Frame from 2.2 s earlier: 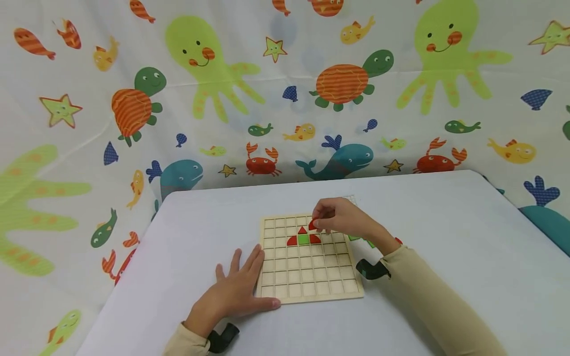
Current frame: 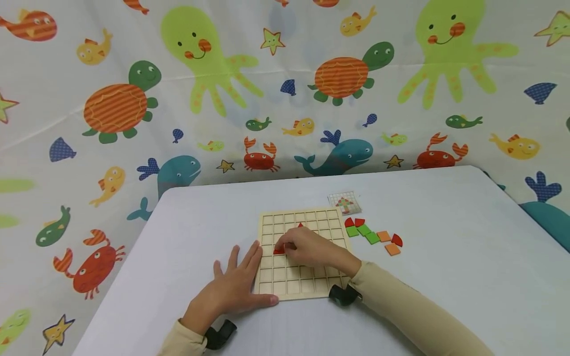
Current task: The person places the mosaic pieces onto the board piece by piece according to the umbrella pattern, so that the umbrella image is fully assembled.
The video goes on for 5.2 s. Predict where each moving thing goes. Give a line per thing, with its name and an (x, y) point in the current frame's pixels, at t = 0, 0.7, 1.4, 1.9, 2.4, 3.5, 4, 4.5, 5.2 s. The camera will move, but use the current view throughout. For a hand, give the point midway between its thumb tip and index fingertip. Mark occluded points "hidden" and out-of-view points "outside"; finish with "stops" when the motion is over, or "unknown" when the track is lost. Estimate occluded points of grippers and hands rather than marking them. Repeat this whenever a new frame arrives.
green square tile: (352, 231) (352, 231) (352, 231) (352, 232) (352, 227) (306, 232) (297, 246) stops
right hand: (276, 252) (305, 225) (350, 229) (348, 235) (348, 228) (303, 232) (291, 246) stops

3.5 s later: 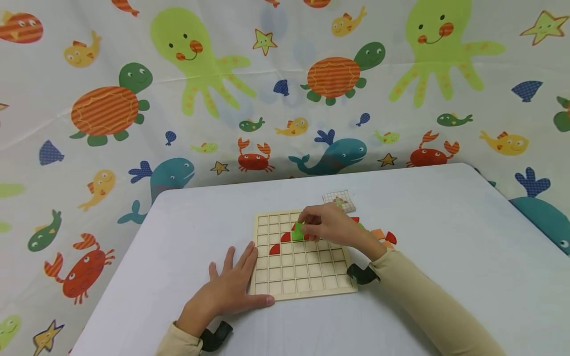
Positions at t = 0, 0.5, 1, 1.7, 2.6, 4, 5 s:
green square tile: (298, 229) (289, 244) (289, 247) stops
orange square tile: (378, 233) (378, 233) (378, 233) (378, 233) (378, 233) (378, 236) (358, 216)
right hand: (295, 230) (283, 244) (282, 247) (282, 245) (289, 243) (370, 237) (352, 217)

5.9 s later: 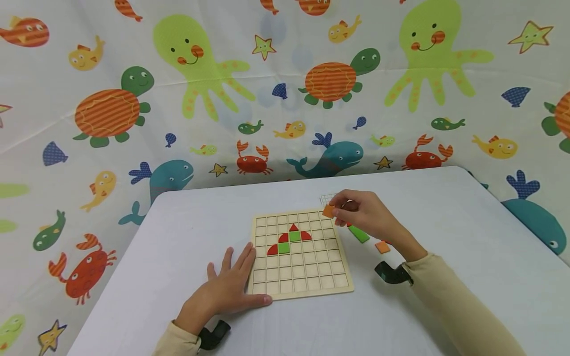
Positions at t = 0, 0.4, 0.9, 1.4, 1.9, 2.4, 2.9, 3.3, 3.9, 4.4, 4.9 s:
orange square tile: (329, 211) (314, 228) (303, 237) (295, 243) (295, 247) stops
right hand: (326, 211) (310, 228) (299, 236) (290, 243) (290, 247) (292, 248) (292, 250) (292, 251) (296, 243) (326, 225) (350, 227)

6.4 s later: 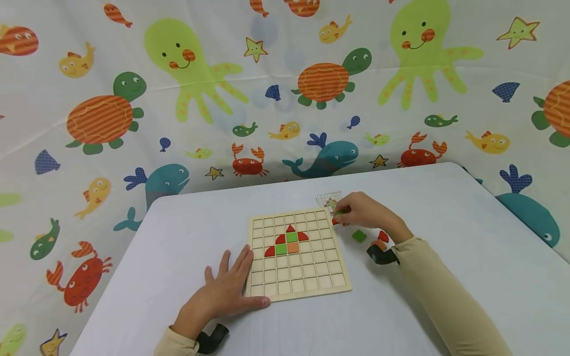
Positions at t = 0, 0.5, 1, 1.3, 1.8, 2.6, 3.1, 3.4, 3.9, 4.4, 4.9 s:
green square tile: (338, 215) (321, 225) (310, 236) (305, 243) stops
right hand: (331, 220) (316, 227) (305, 237) (301, 243) (300, 246) (310, 234) (334, 220) (340, 224) stops

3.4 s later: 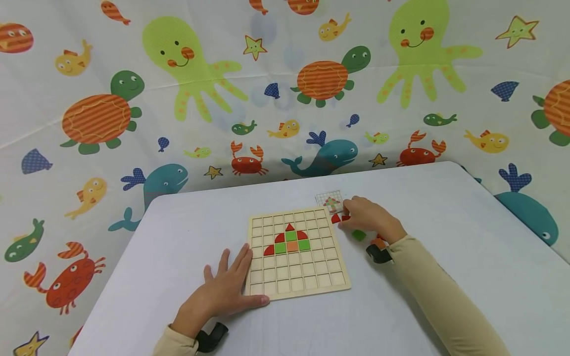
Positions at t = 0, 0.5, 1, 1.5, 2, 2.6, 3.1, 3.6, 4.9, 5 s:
red quarter-circle tile: (345, 218) (346, 217) (347, 217) (349, 217) (348, 216) (334, 215) (322, 233) (316, 241) stops
right hand: (339, 223) (341, 222) (343, 219) (343, 220) (342, 214) (328, 217) (316, 230) (308, 240) (312, 238) (314, 236)

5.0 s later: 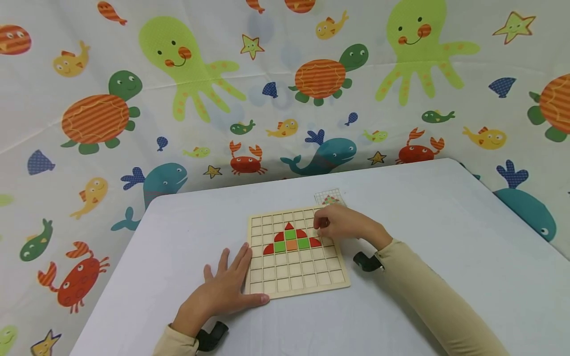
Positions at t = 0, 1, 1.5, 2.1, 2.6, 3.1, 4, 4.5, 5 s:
green square tile: hidden (357, 233) (354, 229) (338, 214) (325, 214) (313, 226) (294, 253) (291, 256) (290, 257)
right hand: (312, 235) (351, 231) (350, 231) (334, 213) (320, 214) (309, 223) (289, 251) (286, 255) (285, 258)

